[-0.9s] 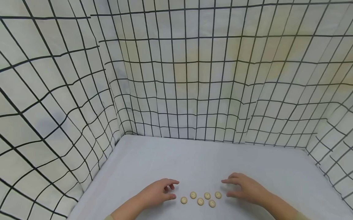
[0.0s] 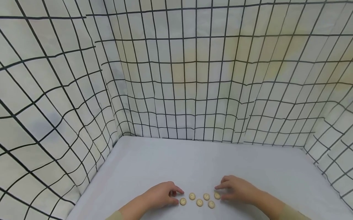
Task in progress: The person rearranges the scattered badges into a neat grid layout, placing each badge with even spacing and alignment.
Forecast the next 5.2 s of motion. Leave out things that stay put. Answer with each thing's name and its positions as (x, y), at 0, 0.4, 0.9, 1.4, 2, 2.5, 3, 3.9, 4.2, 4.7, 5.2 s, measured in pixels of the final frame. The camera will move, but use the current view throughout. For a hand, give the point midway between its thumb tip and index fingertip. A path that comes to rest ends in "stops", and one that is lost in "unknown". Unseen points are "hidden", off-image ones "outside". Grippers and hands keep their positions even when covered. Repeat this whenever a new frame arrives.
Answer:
round cream badge: (217, 196) (217, 196) (217, 196) (217, 196) (217, 195) (217, 195) (217, 193) (212, 183) (210, 179) (205, 171) (200, 165)
right hand: (210, 194) (208, 195) (208, 196) (209, 196) (209, 196) (209, 196) (209, 193) (203, 184) (201, 179) (197, 172) (193, 165)

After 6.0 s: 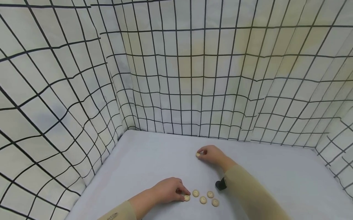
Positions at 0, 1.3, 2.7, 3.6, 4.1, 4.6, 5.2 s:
right hand: (191, 155) (191, 154) (197, 172) (206, 196) (209, 199) (209, 200) (208, 202)

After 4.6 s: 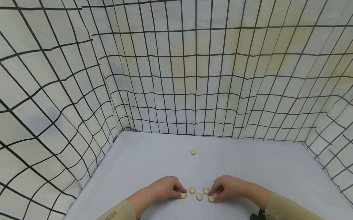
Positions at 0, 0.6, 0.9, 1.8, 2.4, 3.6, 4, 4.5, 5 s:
round cream badge: (211, 199) (212, 199) (212, 199) (212, 198) (213, 190) (211, 171) (210, 164) (209, 158) (209, 153)
right hand: (204, 197) (203, 199) (204, 200) (204, 197) (205, 190) (203, 172) (203, 165) (201, 158) (201, 154)

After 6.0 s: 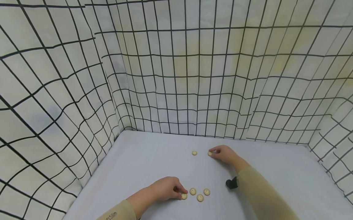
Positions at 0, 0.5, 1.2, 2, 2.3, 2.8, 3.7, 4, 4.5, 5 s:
right hand: (203, 153) (202, 153) (203, 153) (205, 163) (203, 170) (201, 181) (199, 191) stops

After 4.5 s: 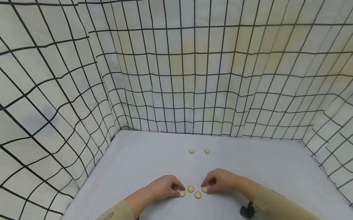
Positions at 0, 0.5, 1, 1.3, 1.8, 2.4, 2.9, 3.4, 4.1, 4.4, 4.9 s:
round cream badge: (205, 189) (205, 189) (206, 189) (206, 188) (209, 184) (214, 175) (218, 166) (222, 158) (222, 152) stops
right hand: (197, 189) (197, 189) (198, 189) (198, 187) (201, 184) (206, 175) (210, 167) (214, 159) (214, 152) stops

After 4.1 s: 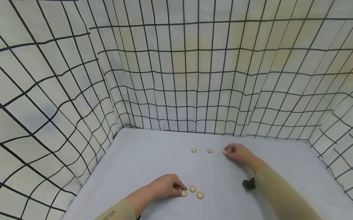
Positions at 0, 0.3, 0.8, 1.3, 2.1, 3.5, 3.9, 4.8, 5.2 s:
right hand: (217, 152) (217, 152) (217, 152) (216, 151) (217, 153) (207, 172) (202, 177) (193, 193) (192, 195)

